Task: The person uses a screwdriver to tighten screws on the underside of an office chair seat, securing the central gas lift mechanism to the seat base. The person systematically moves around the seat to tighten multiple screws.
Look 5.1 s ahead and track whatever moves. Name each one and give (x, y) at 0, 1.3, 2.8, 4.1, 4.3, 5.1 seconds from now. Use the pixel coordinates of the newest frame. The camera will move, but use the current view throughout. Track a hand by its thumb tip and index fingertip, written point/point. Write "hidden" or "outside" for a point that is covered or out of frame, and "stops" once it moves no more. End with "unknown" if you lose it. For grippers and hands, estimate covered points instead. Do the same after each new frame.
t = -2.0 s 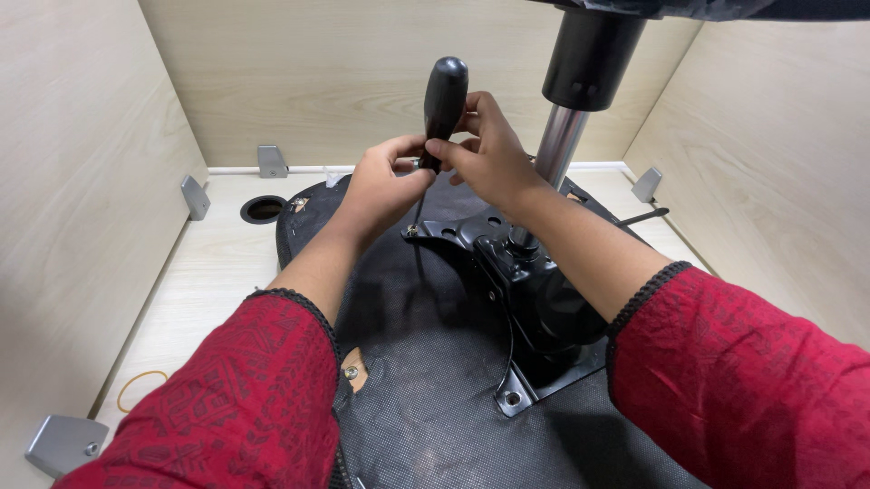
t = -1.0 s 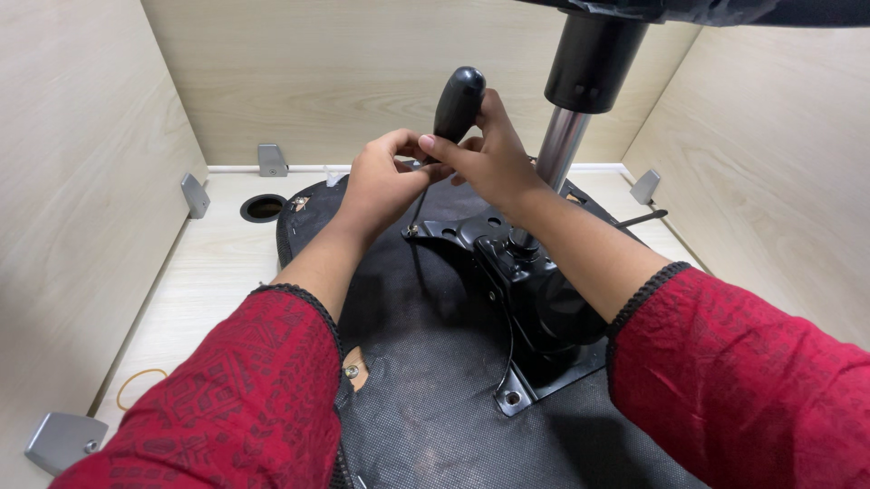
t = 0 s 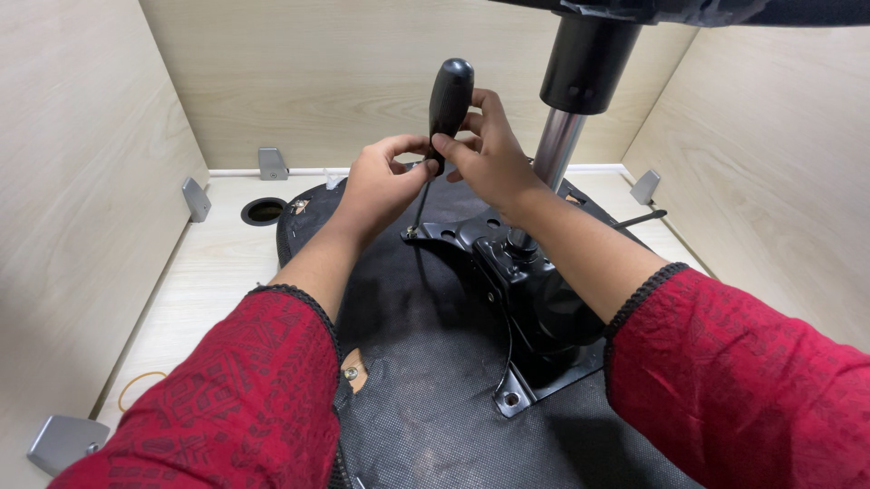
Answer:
left hand: (431, 169)/(431, 153) (447, 178)/(438, 158) (443, 184)/(428, 157) (440, 185)/(422, 163) (441, 180)/(441, 154) (434, 172)/(440, 147)
right hand: (437, 137)/(456, 104) (418, 151)/(443, 110) (418, 152)/(436, 127) (422, 151)/(445, 116) (424, 146)/(448, 113) (430, 142)/(446, 111)

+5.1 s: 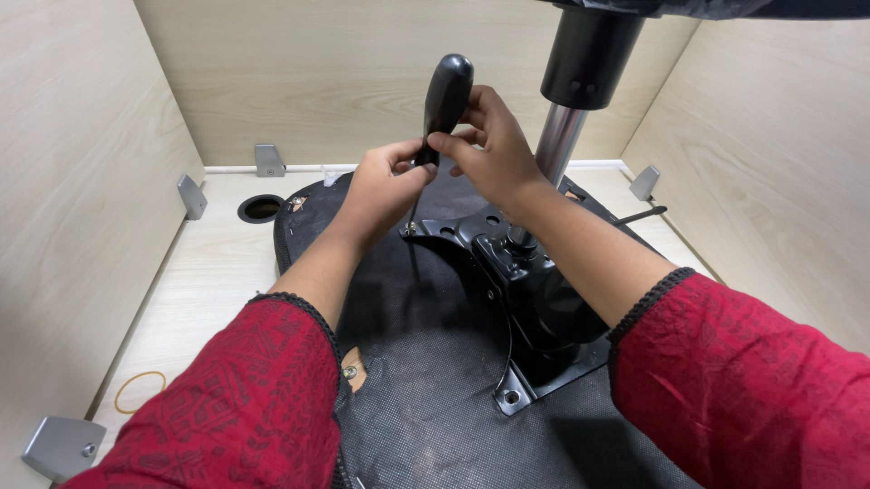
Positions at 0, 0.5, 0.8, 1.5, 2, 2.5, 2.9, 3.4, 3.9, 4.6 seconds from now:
left hand: (434, 169)/(441, 143) (443, 174)/(424, 156) (426, 163)/(434, 143) (439, 166)/(437, 139) (439, 169)/(449, 141) (441, 177)/(433, 148) (437, 163)/(436, 142) (433, 164)/(441, 148) (448, 165)/(443, 136) (431, 162)/(433, 146)

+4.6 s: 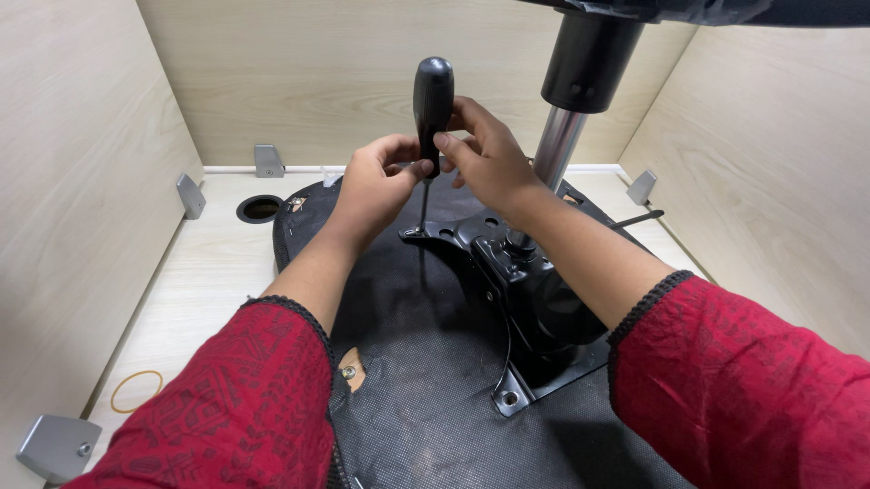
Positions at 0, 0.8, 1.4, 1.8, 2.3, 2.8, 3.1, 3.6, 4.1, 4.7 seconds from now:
black-handled screwdriver: (430, 132) (453, 117) (454, 112) (451, 133) (459, 210) (459, 237) (409, 250) (365, 244) (380, 250) (403, 254)
small metal bolt: (412, 231) (412, 231) (411, 229) (396, 230) (411, 262) (428, 298) (439, 322) (440, 325) hidden hidden
left hand: (429, 164)/(431, 148) (389, 221)/(398, 194) (409, 228)/(416, 224) (391, 218)/(390, 220) (442, 298)/(439, 297) (428, 246)/(454, 262) (420, 264)/(423, 264) (380, 243)/(387, 254) (389, 253)/(401, 253) (413, 262)/(421, 258)
right hand: (436, 140)/(431, 111) (440, 122)/(455, 83) (438, 117)/(454, 82) (444, 115)/(452, 106) (453, 173)/(452, 167) (462, 202)/(449, 219) (455, 253)/(434, 214) (447, 341)/(424, 318) (478, 305)/(458, 290) (643, 240)/(638, 232)

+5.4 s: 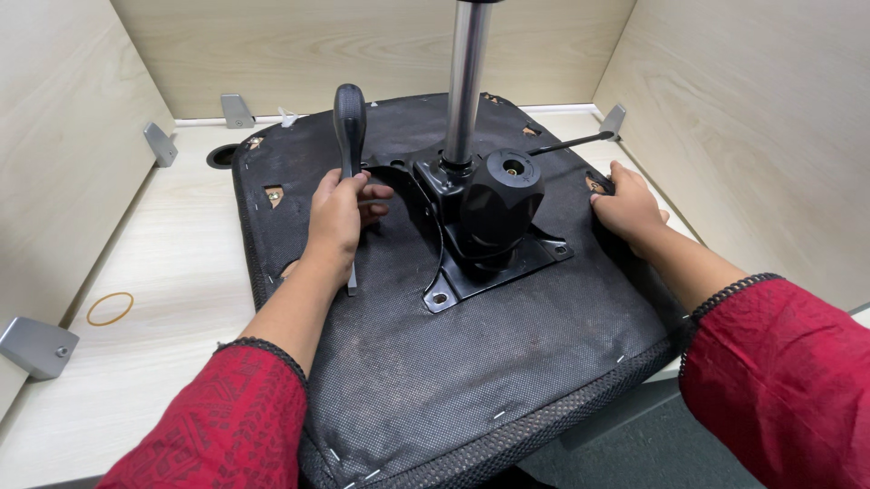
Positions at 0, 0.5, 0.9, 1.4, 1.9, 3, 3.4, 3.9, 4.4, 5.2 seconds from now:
black-handled screwdriver: (351, 171) (357, 178) (357, 180) (361, 175) (373, 154) (340, 140) (340, 129) (344, 123) (334, 140) (305, 144)
left hand: (359, 176)/(369, 172) (364, 180)/(375, 182) (365, 188)/(365, 197) (354, 185)/(376, 181) (309, 211)/(324, 205) (313, 277)/(316, 275) (322, 278)/(314, 288) (310, 285)/(315, 284) (306, 286)/(307, 280) (303, 288)/(315, 275)
right hand: (594, 198)/(620, 161) (599, 192)/(610, 155) (556, 114)/(540, 111) (374, 108)/(410, 100) (368, 123)/(376, 110) (334, 119)/(351, 54) (335, 116)/(347, 37) (343, 106)/(355, 27) (329, 125)/(344, 40) (316, 139)/(302, 29)

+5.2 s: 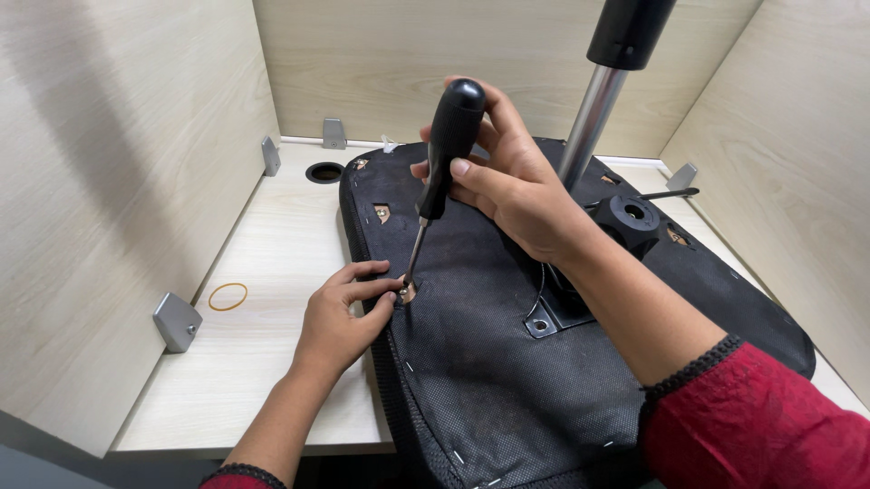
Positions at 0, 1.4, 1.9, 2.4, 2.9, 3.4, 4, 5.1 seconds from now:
left hand: (391, 299)/(401, 288) (392, 298)/(400, 285) (392, 297)/(401, 285) (393, 298)/(402, 287) (394, 298)/(400, 284) (404, 193)/(426, 146) (434, 184)/(423, 131) (453, 206)/(452, 168)
right hand: (455, 170)/(457, 80) (447, 180)/(433, 99) (445, 179)/(433, 95) (444, 181)/(430, 93) (444, 183)/(431, 96) (406, 162)/(433, 94) (412, 123)/(432, 80) (434, 132)/(451, 94)

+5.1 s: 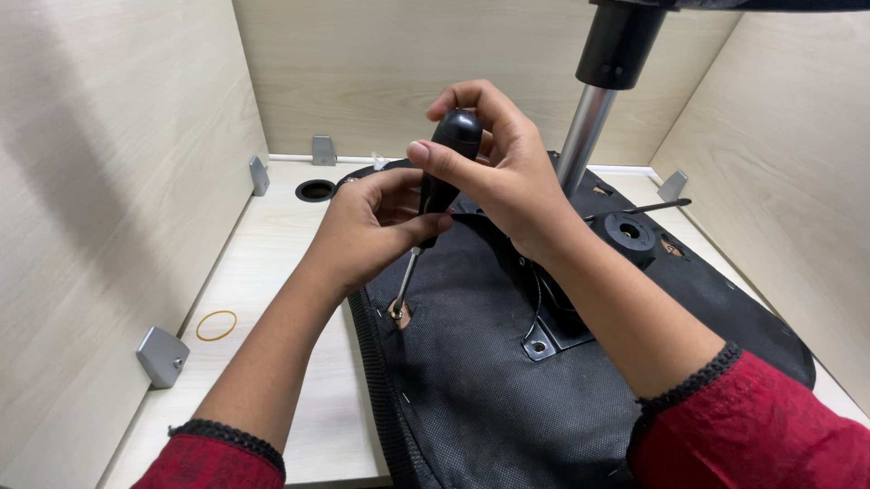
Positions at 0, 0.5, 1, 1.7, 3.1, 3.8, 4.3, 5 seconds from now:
black-handled screwdriver: (435, 198) (432, 196) (427, 192) (432, 194) (414, 188) stops
left hand: (441, 224)/(439, 185) (438, 222)/(439, 195) (418, 214)/(432, 190) (430, 227)/(428, 193) (411, 219)/(420, 193) (414, 217)/(421, 191) (418, 217)/(421, 188) (423, 219)/(424, 190)
right hand: (418, 153)/(435, 113) (421, 173)/(432, 106) (431, 164)/(426, 110) (422, 185)/(436, 125) (423, 168)/(432, 114) (421, 172)/(437, 119) (423, 168)/(436, 114) (430, 172)/(436, 122)

